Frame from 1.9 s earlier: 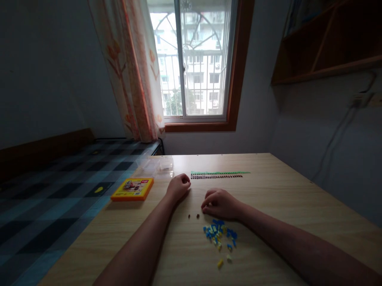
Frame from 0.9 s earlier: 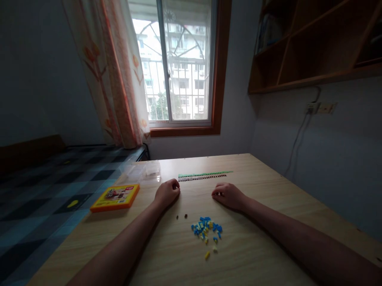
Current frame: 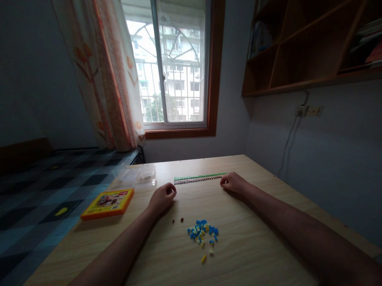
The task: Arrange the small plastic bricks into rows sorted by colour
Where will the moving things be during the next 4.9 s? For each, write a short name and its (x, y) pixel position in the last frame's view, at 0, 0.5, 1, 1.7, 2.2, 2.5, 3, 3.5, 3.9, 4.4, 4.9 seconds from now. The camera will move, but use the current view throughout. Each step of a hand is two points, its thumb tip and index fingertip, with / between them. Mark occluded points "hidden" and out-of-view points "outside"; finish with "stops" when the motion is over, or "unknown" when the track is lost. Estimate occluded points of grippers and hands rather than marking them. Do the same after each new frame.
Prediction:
small brown brick: (221, 185) (221, 184) (223, 182) (225, 179) (223, 177) stops
small brown brick: (183, 220) (183, 220) (183, 220) (183, 220) (183, 220) (183, 220) (183, 220) (183, 220) (183, 220) (204, 204) (219, 192)
right hand: (223, 185)/(220, 186) (225, 182)/(223, 182) (224, 182)/(223, 185) (227, 179)/(225, 181) (225, 176)/(222, 177) (225, 177)/(222, 177) (225, 177)/(222, 176) (201, 203)/(194, 202) (191, 221)/(182, 221) (213, 195)/(213, 198) (221, 190)/(220, 192)

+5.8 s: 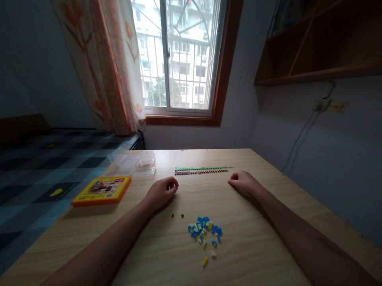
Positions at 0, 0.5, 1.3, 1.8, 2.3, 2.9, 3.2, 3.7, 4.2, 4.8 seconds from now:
small brown brick: (229, 183) (229, 182) (230, 172) stops
small brown brick: (182, 215) (182, 215) (182, 215) (182, 215) (182, 215) (183, 217) (201, 203) (222, 185) (223, 185) (236, 175)
right hand: (230, 182)/(230, 183) (232, 182)/(230, 183) (231, 171)/(229, 171) (230, 171)/(228, 170) (228, 170)/(224, 167) (190, 219)/(182, 220) (195, 211)/(192, 214) (226, 181)/(224, 183) (224, 185)/(223, 187) (237, 175)/(238, 177)

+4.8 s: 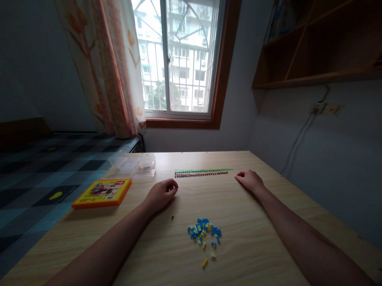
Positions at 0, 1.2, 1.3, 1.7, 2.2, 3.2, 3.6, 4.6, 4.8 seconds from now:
small brown brick: (173, 218) (173, 218) (173, 218) (173, 218) (173, 218) (173, 218) (173, 218) (229, 180) (229, 180)
right hand: (236, 177)/(237, 179) (232, 173)/(228, 172) (232, 173)/(228, 172) (233, 172)/(228, 170) (189, 220)/(178, 217) (211, 200)/(209, 202) (220, 193)/(216, 194) (232, 179)/(228, 180) (231, 177)/(231, 178)

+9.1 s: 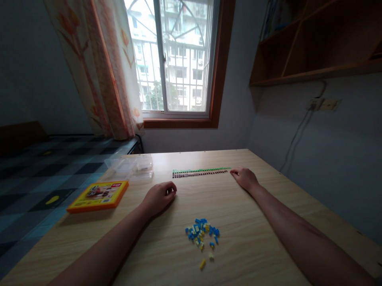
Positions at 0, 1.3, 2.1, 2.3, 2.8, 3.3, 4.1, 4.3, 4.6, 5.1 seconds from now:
small blue brick: hidden hidden (198, 221) (198, 221) (194, 211) (195, 211) (195, 212) (194, 204) stops
small blue brick: hidden hidden hidden hidden hidden (204, 222) (203, 221) (202, 213) (199, 211) (199, 211)
small blue brick: hidden hidden hidden hidden hidden hidden hidden (208, 219) (207, 219) (204, 208)
left hand: (174, 193)/(176, 193) (175, 193)/(176, 194) (179, 196)/(181, 197) (178, 197)/(181, 197) (183, 200)/(185, 200) (192, 210)/(192, 206) (192, 210)/(195, 211) (190, 206)/(195, 204) (193, 210)/(195, 210) (191, 217)/(204, 220)
right hand: (232, 172)/(230, 173) (232, 172)/(229, 171) (200, 215)/(206, 211) (199, 219)/(206, 212) (197, 204)/(207, 207) (204, 218)/(208, 212) (202, 217)/(207, 213) (201, 211)/(205, 210) (208, 221)/(210, 212) (203, 209)/(208, 206)

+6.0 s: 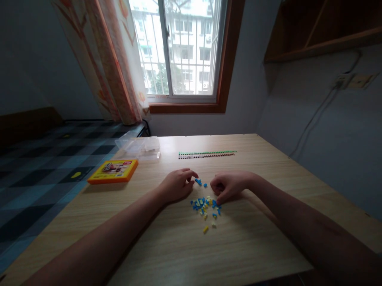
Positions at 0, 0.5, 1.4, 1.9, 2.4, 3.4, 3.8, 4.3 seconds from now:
small blue brick: (217, 203) (208, 187) (203, 176) stops
small blue brick: hidden (219, 213) (219, 212) (219, 212) (215, 201) (207, 181) stops
small blue brick: hidden hidden hidden hidden hidden (214, 205) (214, 205) (217, 193)
right hand: (218, 206)/(223, 196) (210, 188)/(214, 185) (220, 212)/(221, 197) (221, 214)/(223, 199) (222, 212)/(224, 198) (214, 204)/(225, 194) (215, 205)/(225, 193) (221, 200)/(227, 193)

